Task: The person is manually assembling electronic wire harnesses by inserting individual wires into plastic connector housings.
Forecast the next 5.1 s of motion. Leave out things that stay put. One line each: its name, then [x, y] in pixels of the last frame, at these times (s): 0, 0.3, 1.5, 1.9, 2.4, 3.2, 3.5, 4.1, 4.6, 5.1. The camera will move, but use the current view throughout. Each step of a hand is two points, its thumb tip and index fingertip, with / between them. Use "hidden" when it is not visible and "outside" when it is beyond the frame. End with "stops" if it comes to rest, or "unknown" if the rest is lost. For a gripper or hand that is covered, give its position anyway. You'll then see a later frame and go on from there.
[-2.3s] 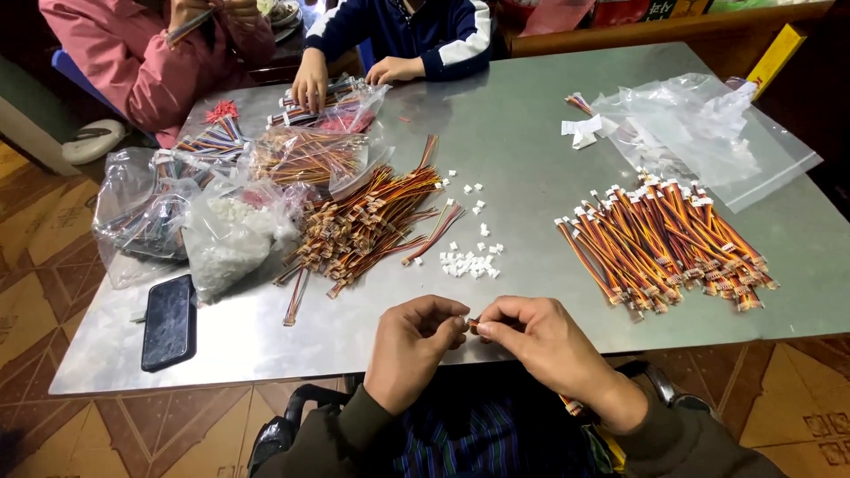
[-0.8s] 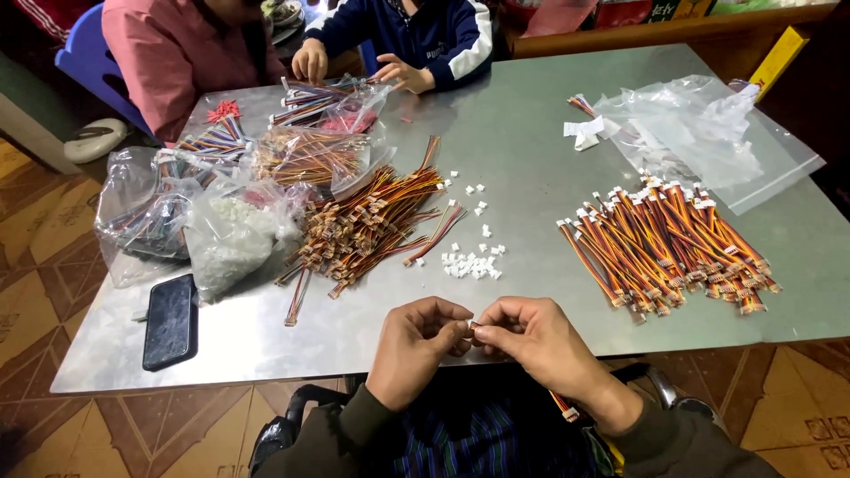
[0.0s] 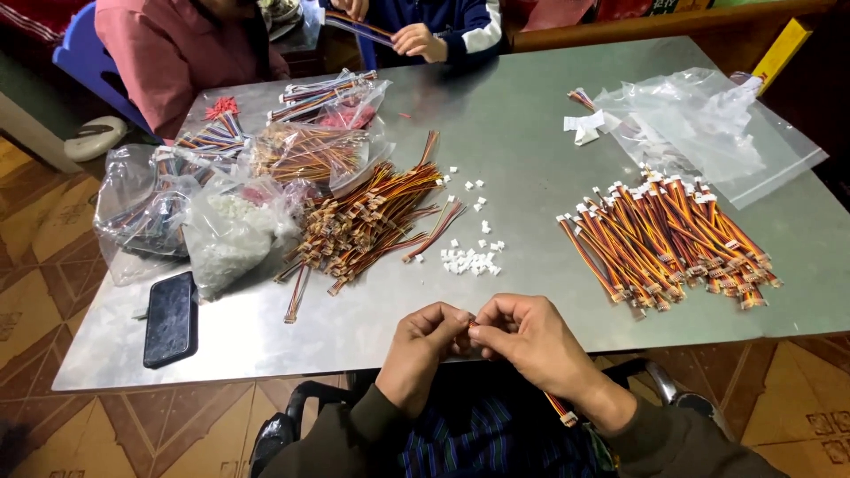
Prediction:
orange-red wire bundle: [538, 381] [532, 374] hidden [585, 264] stops
orange-red wire bundle: [437, 232] [437, 232] [436, 228] [449, 242] [480, 299] [490, 372] [495, 344] [521, 338] [525, 337] [521, 345]
small white connector housing: [470, 320] [463, 318] hidden [561, 221] stops
small white connector housing: [418, 258] [418, 258] [418, 258] [418, 258] [418, 258] [418, 258] [418, 258] [414, 259] [412, 260] [456, 305]
left hand: [466, 314]/[469, 327] [459, 312]/[465, 326] [406, 257]/[409, 247] [437, 289]/[434, 260] [471, 350]/[459, 311] [476, 316]/[467, 331] [469, 305]/[465, 313] [418, 260]/[419, 238] [412, 273]/[406, 266] [454, 300]/[450, 304]
right hand: [467, 329]/[475, 340] [467, 329]/[470, 336] [552, 258]/[548, 244] [482, 282]/[477, 274] [471, 301]/[475, 302] [473, 334]/[472, 343] [469, 317]/[465, 326] [483, 304]/[484, 312] [484, 306]/[483, 305] [479, 309]/[477, 316]

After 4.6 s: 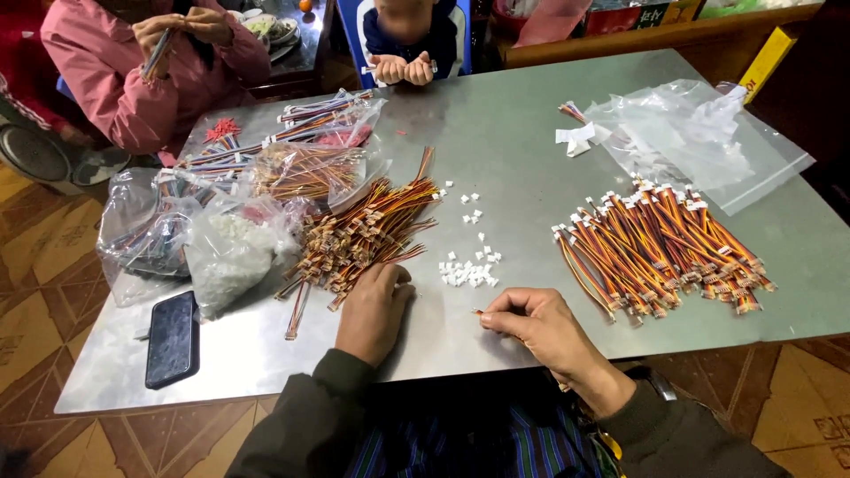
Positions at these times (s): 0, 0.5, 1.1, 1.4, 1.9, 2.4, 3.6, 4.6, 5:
orange-red wire bundle: [523, 351] [520, 359] [517, 367] [516, 365] [519, 362] [519, 366] stops
small white connector housing: [410, 276] [453, 321] [467, 330] [467, 325] [458, 320] [462, 326] stops
left hand: [411, 289]/[405, 282] [452, 315]/[449, 319] [465, 322]/[463, 335] [464, 318]/[467, 326] [454, 320]/[458, 319] [459, 324]/[465, 322] [461, 333]/[471, 328] [463, 327]/[468, 328] [467, 329]/[469, 332]
right hand: [483, 320]/[481, 319] [478, 324]/[475, 331] [471, 334]/[475, 342] [472, 329]/[468, 337] [476, 327]/[473, 337] [476, 332]/[473, 343] stops

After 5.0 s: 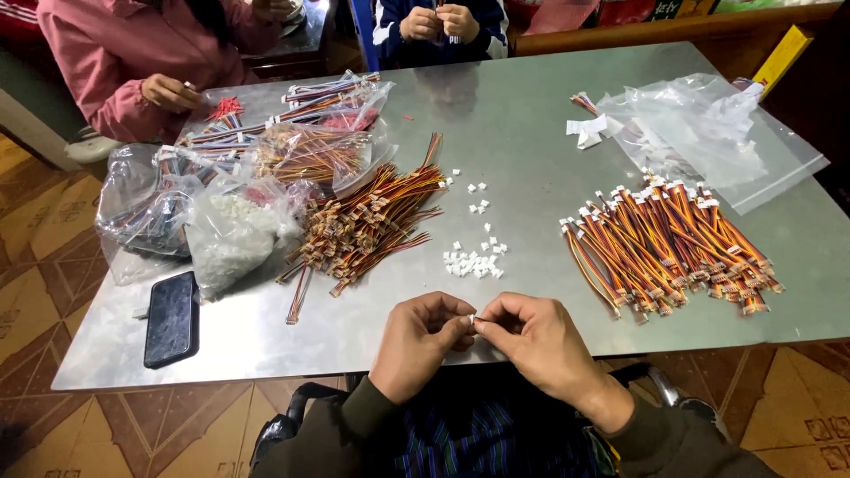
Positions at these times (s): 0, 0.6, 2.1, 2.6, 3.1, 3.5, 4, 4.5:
orange-red wire bundle: [523, 360] [521, 361] [521, 363] [519, 361] [527, 351] [530, 350] [553, 330] [590, 277]
orange-red wire bundle: hidden hidden hidden hidden hidden [361, 257] [436, 275] [494, 280]
small white connector housing: [473, 319] [469, 320] [471, 320] [472, 320] [481, 312] [483, 302] [512, 269] [563, 240]
left hand: [472, 317]/[474, 320] [466, 320]/[473, 321] [467, 316]/[471, 319] [470, 318]/[471, 321] [362, 267]/[349, 259] [351, 266]/[346, 270] [434, 311]/[425, 305] [483, 326]/[468, 321]
right hand: [476, 325]/[478, 335] [475, 322]/[475, 333] [473, 328]/[476, 335] [469, 329]/[475, 336] [483, 320]/[490, 327] [488, 316]/[486, 317] [517, 288]/[511, 277] [477, 317]/[481, 326]

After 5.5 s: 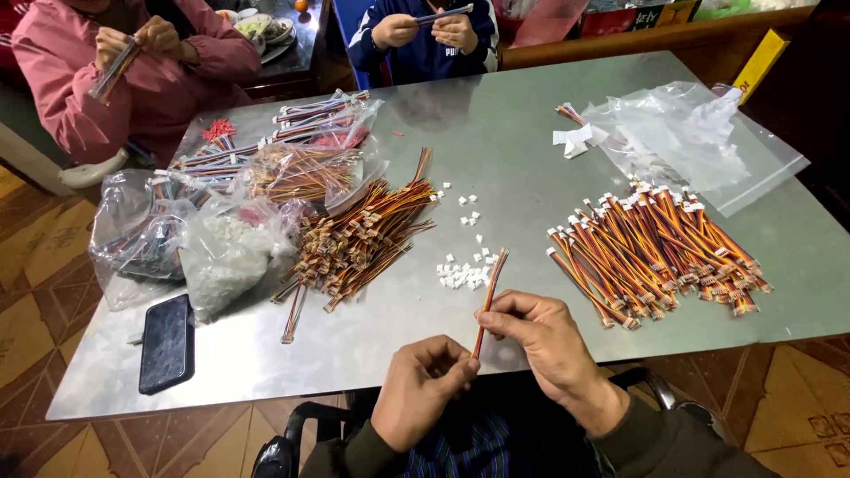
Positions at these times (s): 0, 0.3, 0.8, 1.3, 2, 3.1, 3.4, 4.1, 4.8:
orange-red wire bundle: [487, 304] [490, 338] [482, 387] [498, 367] [536, 330] [517, 368] stops
small white connector housing: hidden hidden hidden hidden [466, 285] [459, 325] [461, 327] [466, 332] [468, 330]
left hand: [479, 360]/[472, 373] [477, 395]/[472, 407] [470, 337]/[465, 347] [459, 320]/[460, 335] [469, 294]/[470, 287] [456, 321]/[462, 317] [459, 322]/[466, 320] [460, 328]/[467, 325] [460, 330]/[470, 328]
right hand: [478, 319]/[483, 322] [491, 307]/[496, 313] [465, 356]/[474, 366] [466, 336]/[466, 345] [502, 305]/[503, 306] [475, 332]/[476, 342] [475, 335]/[477, 345] [478, 336]/[480, 347] [479, 332]/[475, 341]

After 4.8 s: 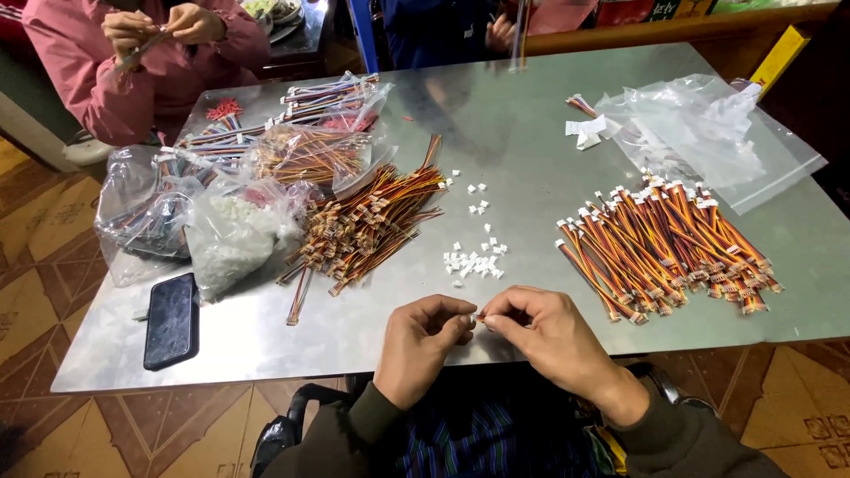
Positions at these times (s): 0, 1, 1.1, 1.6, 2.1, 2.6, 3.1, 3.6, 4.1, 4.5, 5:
right hand: [486, 318]/[482, 328] [478, 327]/[479, 333] [477, 324]/[480, 333] [474, 329]/[481, 334] [476, 327]/[481, 333] [476, 327]/[478, 334] [476, 329]/[478, 337] [475, 327]/[474, 326] [472, 322]/[471, 326] [467, 332]/[471, 332] [468, 332]/[468, 332]

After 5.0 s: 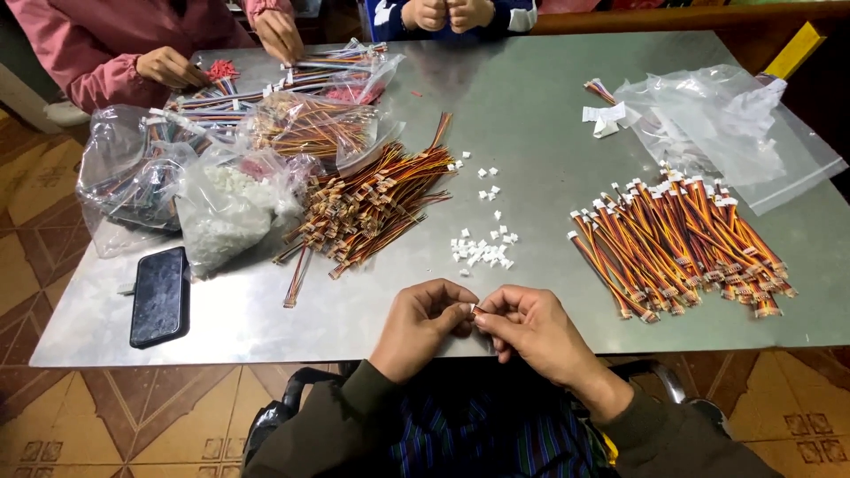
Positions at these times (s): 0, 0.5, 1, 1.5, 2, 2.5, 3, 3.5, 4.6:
orange-red wire bundle: [525, 349] [525, 350] [547, 339] [573, 319] [588, 299] [603, 277] stops
orange-red wire bundle: hidden hidden hidden [412, 260] [436, 272] [513, 287] [499, 290] [500, 351] [518, 375]
small white connector housing: [473, 308] [476, 309] [493, 291] [523, 269] [551, 248] [579, 228] stops
left hand: [469, 308]/[475, 303] [471, 305]/[473, 308] [357, 253]/[351, 253] [404, 284]/[404, 273] [434, 312]/[416, 303] [476, 330]/[479, 329] [490, 347]/[485, 354] [485, 339]/[478, 326] [486, 316]/[482, 324]
right hand: [476, 322]/[477, 322] [477, 315]/[477, 328] [493, 304]/[492, 314] [524, 286]/[515, 282] [542, 270]/[535, 263] [491, 299]/[496, 313] [485, 313]/[491, 320] [489, 314]/[499, 326] [490, 333]/[490, 344]

